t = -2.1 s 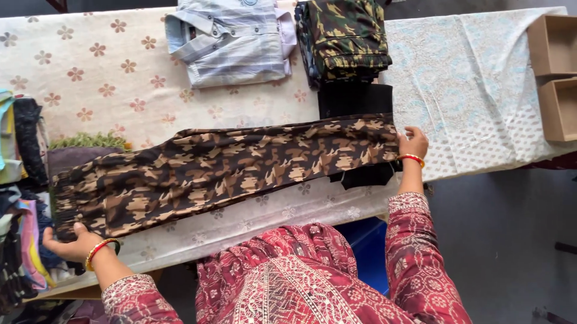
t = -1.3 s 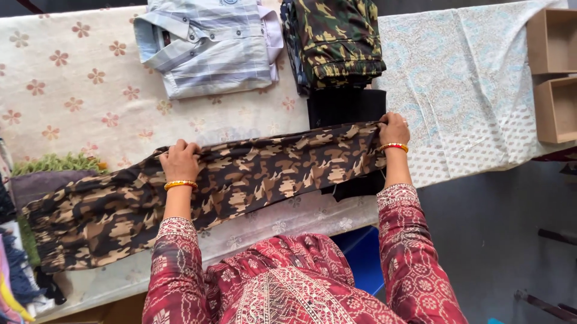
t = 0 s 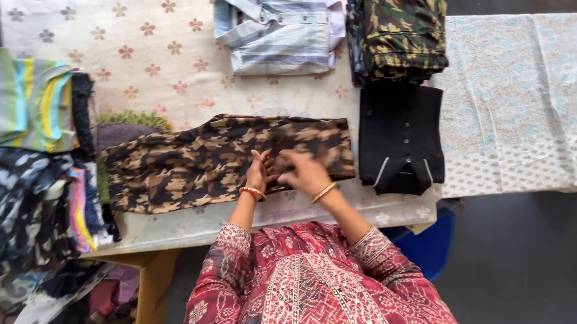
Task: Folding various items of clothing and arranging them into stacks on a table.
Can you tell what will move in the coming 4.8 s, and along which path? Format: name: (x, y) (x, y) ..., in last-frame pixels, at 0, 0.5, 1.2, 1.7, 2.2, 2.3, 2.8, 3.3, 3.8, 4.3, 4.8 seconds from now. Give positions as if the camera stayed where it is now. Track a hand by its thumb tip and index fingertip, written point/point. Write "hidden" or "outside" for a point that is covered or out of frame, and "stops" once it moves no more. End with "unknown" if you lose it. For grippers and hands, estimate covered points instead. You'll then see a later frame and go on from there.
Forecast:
brown camouflage pants: (230, 162) (227, 160) (254, 156) (264, 156) (265, 157) (265, 157) (265, 157) (265, 157) (261, 151) (259, 152) (284, 151)
left hand: (258, 152)/(275, 151) (230, 167)/(223, 156) (243, 165)/(234, 156) (227, 179)/(227, 157) (264, 166)/(256, 146) (243, 166)/(232, 146) (242, 165)/(233, 145) (224, 166)/(213, 147) (205, 174)/(187, 162) (197, 174)/(188, 174) (247, 186)/(243, 166)
right hand: (287, 176)/(289, 153) (314, 173)/(319, 158) (341, 147)/(351, 147) (305, 168)/(313, 147) (284, 170)/(279, 152) (307, 156)/(310, 134) (299, 148)/(302, 126) (314, 139)/(324, 117) (319, 144)/(333, 119) (324, 145)/(338, 137) (352, 140)/(358, 137)

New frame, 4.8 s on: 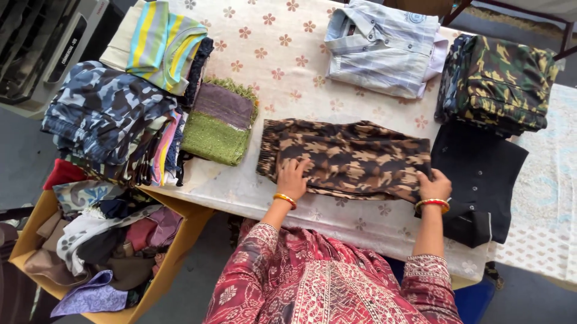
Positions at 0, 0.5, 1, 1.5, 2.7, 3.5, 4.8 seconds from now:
brown camouflage pants: (347, 160) (311, 151) (311, 153) (315, 156) (330, 146) (330, 146) (325, 149)
left hand: (305, 178)/(309, 159) (283, 149)/(289, 147) (276, 156)/(268, 149) (293, 155)/(280, 148) (325, 166)/(328, 150) (329, 136)/(326, 112) (303, 169)/(295, 163)
right hand: (417, 172)/(424, 172) (294, 179)/(297, 150) (320, 180)/(323, 161) (346, 181)/(350, 163) (329, 175)/(336, 154) (340, 132)/(355, 110) (342, 173)/(347, 165)

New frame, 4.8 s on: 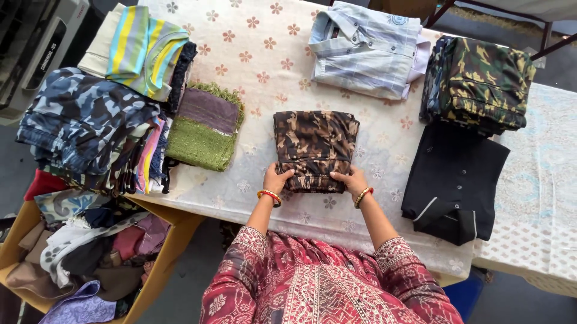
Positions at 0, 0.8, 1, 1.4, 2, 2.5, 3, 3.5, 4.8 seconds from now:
brown camouflage pants: (315, 150) (320, 172) (324, 163) (324, 173) (424, 155) (388, 153) (461, 133) (508, 82) (515, 78)
left hand: (293, 170)/(286, 165) (302, 191)/(299, 162) (301, 187)/(297, 163) (305, 192)/(302, 165) (379, 161)/(390, 133) (348, 168)/(335, 159) (430, 140)/(420, 118) (476, 85)/(464, 63) (250, 202)/(248, 206)
right hand: (332, 173)/(337, 166) (335, 196)/(348, 166) (337, 193)/(355, 165) (342, 196)/(353, 170) (423, 190)/(447, 169) (416, 163)/(432, 150) (475, 144)/(487, 133) (529, 97)/(548, 88) (341, 178)/(345, 153)

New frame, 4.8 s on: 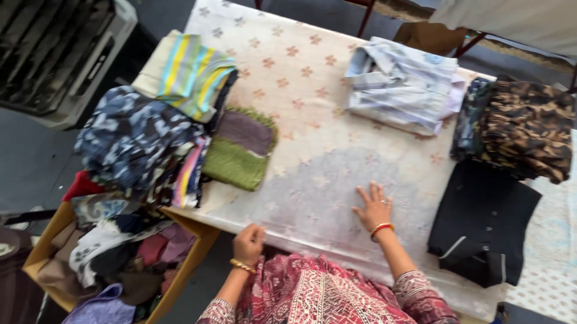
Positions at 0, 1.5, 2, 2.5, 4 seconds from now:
dark brown fringed scarf: (140, 288) hidden hidden hidden (421, 247)
right hand: (354, 210)/(359, 185) (327, 234)/(336, 211) (331, 231)/(337, 214) (304, 237)/(307, 210) (435, 232)/(424, 225)

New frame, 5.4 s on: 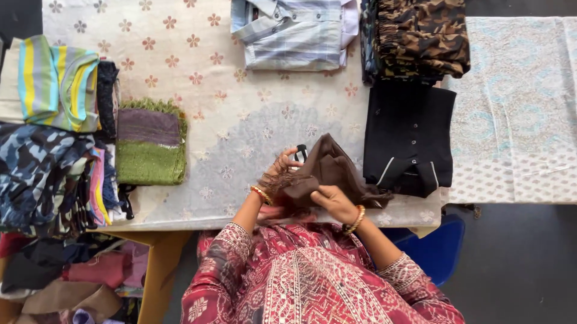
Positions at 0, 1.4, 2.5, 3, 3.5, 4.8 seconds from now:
dark brown fringed scarf: (329, 176) (258, 166) (231, 174) (274, 141) (372, 135) (263, 158)
pink floral cloth: (284, 212) (437, 161) (487, 142) stops
black and white striped cloth: (300, 154) hidden (503, 167) stops
left hand: (292, 168)/(298, 161) (148, 145)/(155, 145) (171, 181)/(160, 174) (213, 140)/(209, 135) (290, 193)/(288, 186) (246, 180)/(247, 175)
right hand: (313, 194)/(311, 198) (456, 162)/(474, 142) (307, 115)/(303, 112) (448, 89)/(451, 82) unknown

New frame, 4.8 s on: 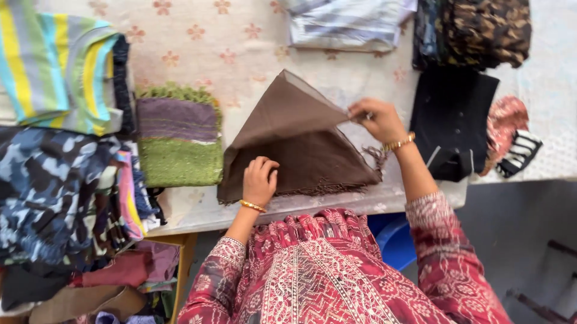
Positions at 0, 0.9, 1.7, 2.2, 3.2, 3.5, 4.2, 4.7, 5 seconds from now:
dark brown fringed scarf: (296, 148) (318, 158) (315, 123) (318, 114) (303, 121) (295, 121) (309, 128) (312, 127) (323, 129)
left hand: (276, 173)/(277, 168) (308, 122)/(304, 107) (290, 67)/(287, 57) (279, 157)/(288, 136) (253, 156)/(246, 157) (258, 158)/(258, 145) (254, 153)/(248, 142) (248, 143)/(230, 124) (276, 147)/(265, 129)
right hand: (353, 120)/(350, 115) (362, 172)/(374, 156) (372, 122)/(378, 117) (355, 139)/(354, 120) (318, 81)/(322, 66) (298, 73)/(298, 50) (316, 130)/(307, 125) (312, 144)/(305, 123) (315, 139)/(310, 121)

